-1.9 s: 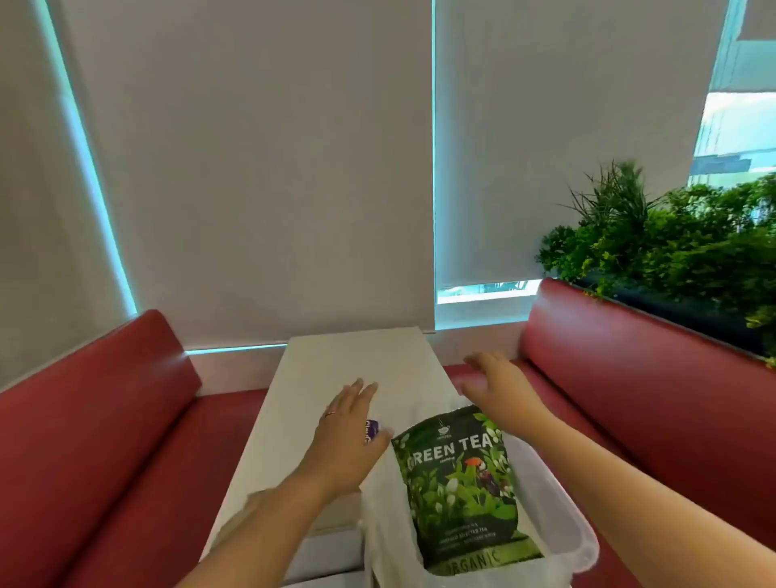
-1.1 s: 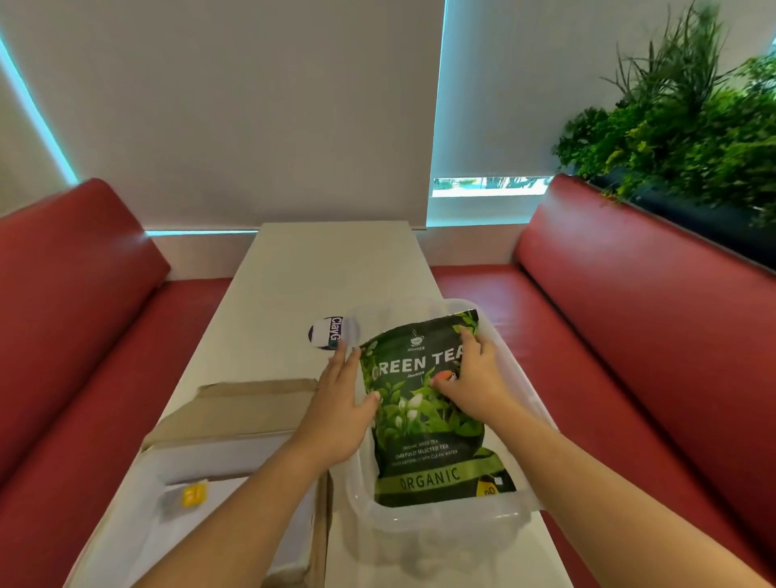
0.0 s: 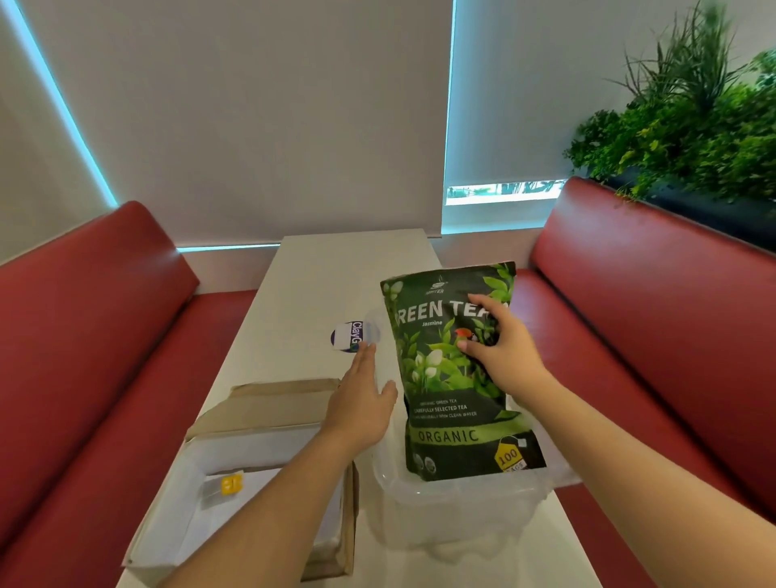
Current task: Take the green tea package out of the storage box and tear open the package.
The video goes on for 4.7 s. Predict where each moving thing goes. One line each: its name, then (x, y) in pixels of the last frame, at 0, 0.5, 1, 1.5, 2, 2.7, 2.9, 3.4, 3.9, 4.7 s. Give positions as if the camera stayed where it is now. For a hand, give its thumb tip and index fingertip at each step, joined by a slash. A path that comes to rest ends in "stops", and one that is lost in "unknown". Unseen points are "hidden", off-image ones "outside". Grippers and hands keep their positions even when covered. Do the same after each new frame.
green tea pouch: (458, 373) (468, 302) outside outside outside outside outside outside outside outside
left hand: (395, 376)/(371, 337) (376, 264)/(372, 238) outside/(279, 503) outside/(288, 572) outside outside (314, 555)/outside (309, 544)/outside (329, 564)/outside (338, 578)/outside
right hand: (459, 343)/(466, 297) (481, 236)/(509, 134) outside/(420, 463) outside/(425, 547) outside/(416, 569) outside/(311, 528) (315, 579)/(300, 554) outside/(271, 581) outside/(276, 573) outside/(292, 572)

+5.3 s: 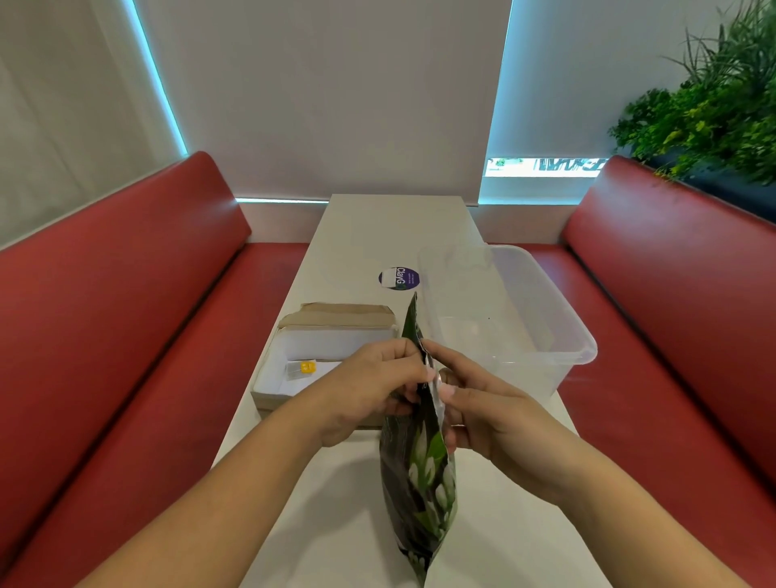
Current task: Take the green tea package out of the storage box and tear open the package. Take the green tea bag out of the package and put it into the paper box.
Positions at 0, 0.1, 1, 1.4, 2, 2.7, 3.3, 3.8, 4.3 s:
green tea pouch: (418, 458) (419, 458) (424, 461) (428, 460) (431, 450) (440, 419) (480, 419) (484, 419) (478, 350)
left hand: (437, 369)/(423, 374) (446, 364)/(427, 376) (432, 360)/(438, 377) (432, 362)/(437, 377) (414, 359)/(418, 387) (370, 359)/(356, 392) (439, 336)/(462, 328) (413, 371)/(476, 343) (390, 243)/(476, 223)
right hand: (436, 394)/(415, 344) (437, 394)/(414, 342) (442, 395)/(418, 349) (431, 378)/(430, 402) (451, 375)/(455, 408) (510, 337)/(530, 363) (511, 326)/(508, 330) (561, 377)/(498, 334) (579, 239)/(512, 249)

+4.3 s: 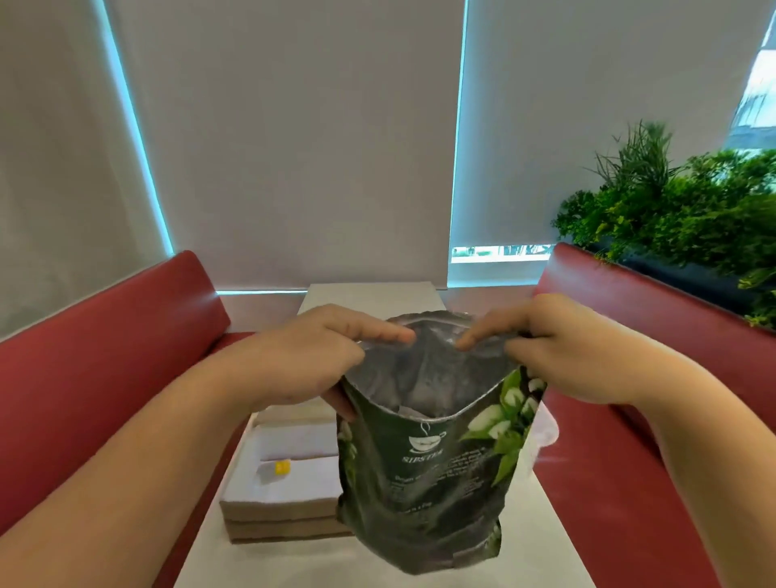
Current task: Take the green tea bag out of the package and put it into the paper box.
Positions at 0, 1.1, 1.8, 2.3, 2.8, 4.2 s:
green tea pouch: (430, 443) (295, 322) (301, 305) (308, 348) (313, 362) (323, 363)
left hand: (351, 350)/(421, 331) (269, 250)/(301, 232) (280, 276)/(304, 255) (286, 336)/(306, 326) (284, 365)/(318, 334) (293, 360)/(317, 331)
right hand: (502, 341)/(449, 352) (316, 252)/(357, 227) (316, 289)/(324, 285) (309, 379)/(311, 375) (311, 402)/(304, 395) (333, 407)/(322, 403)

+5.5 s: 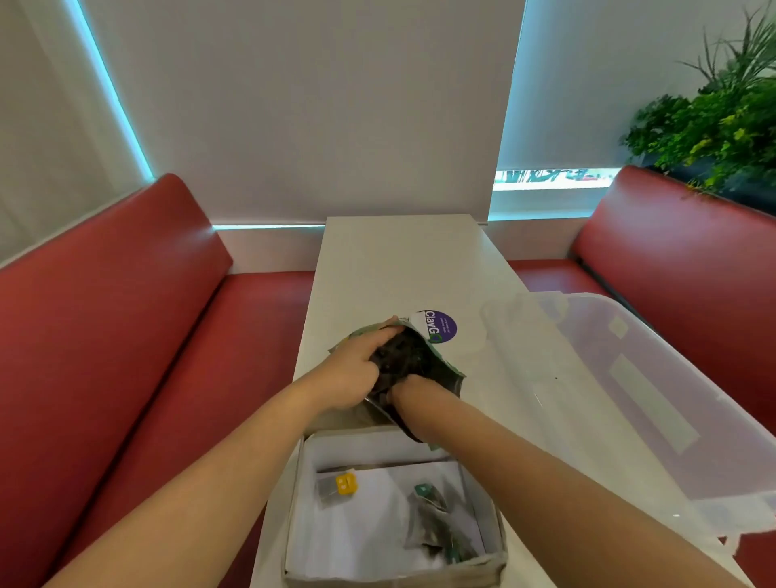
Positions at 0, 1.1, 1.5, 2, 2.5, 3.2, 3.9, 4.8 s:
bunch of mesh tea bags: hidden hidden hidden (395, 380) (441, 465) (405, 484) stops
bunch of mesh tea bags: hidden hidden hidden hidden (411, 409) (409, 416) (438, 482) (445, 495)
right hand: (402, 412)/(399, 404) (409, 418)/(392, 393) (393, 387)/(386, 370) (420, 432)/(397, 396) (449, 479)/(423, 464) (426, 458)/(415, 430) (442, 498)/(415, 464) (388, 414)/(384, 398)

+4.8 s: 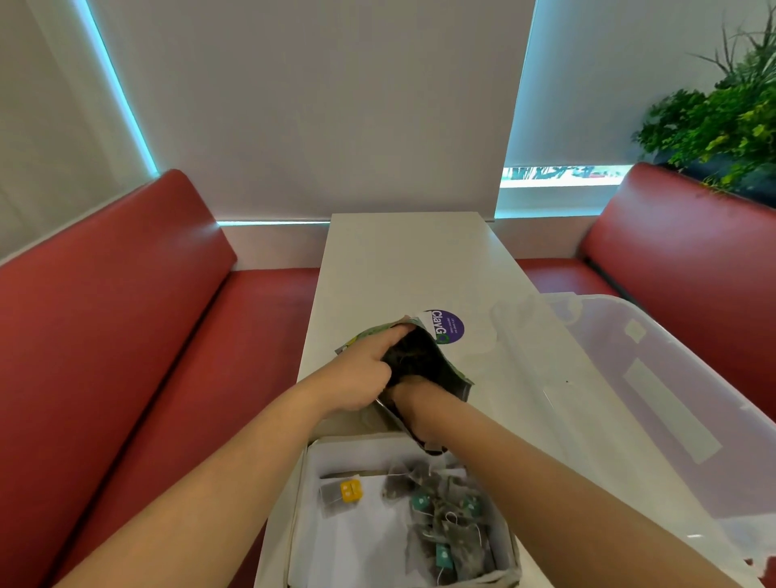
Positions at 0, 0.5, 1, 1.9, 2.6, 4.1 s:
green tea pouch: (418, 366) (421, 371) (422, 375) (423, 345) (412, 343) (415, 346)
bunch of mesh tea bags: hidden (441, 438) (409, 517) (376, 510) stops
bunch of mesh tea bags: hidden hidden hidden hidden (397, 377) (430, 480)
left hand: (380, 374)/(415, 327) (382, 367)/(420, 325) (382, 369)/(421, 327) (376, 324)/(413, 292) (374, 333)/(411, 298) (370, 341)/(407, 303)
right hand: (394, 418)/(390, 401) (462, 464)/(424, 435) (428, 535)/(394, 493) (389, 380)/(384, 348) (419, 374)/(409, 374) (388, 366)/(390, 361)

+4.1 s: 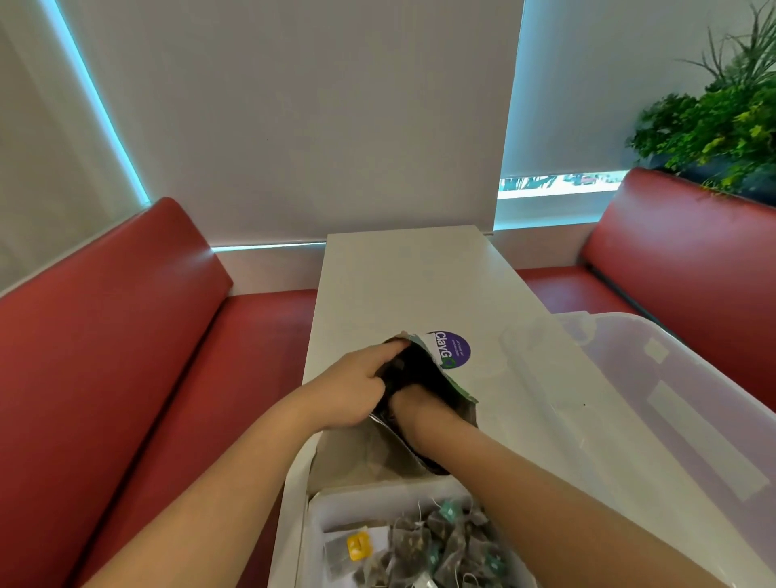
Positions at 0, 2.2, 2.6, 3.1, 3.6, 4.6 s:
green tea pouch: (422, 383) (433, 377) (425, 387) (434, 421) (432, 405) (428, 416)
bunch of mesh tea bags: hidden hidden (423, 435) outside outside outside
left hand: (373, 381)/(410, 336) (384, 366)/(422, 328) (385, 384)/(426, 342) (392, 414)/(437, 370) (385, 412)/(430, 366) (385, 412)/(431, 370)
right hand: (393, 403)/(395, 395) (400, 402)/(392, 393) (445, 454)/(421, 440) outside/(379, 557) (430, 465)/(390, 420) (445, 531)/(419, 499)

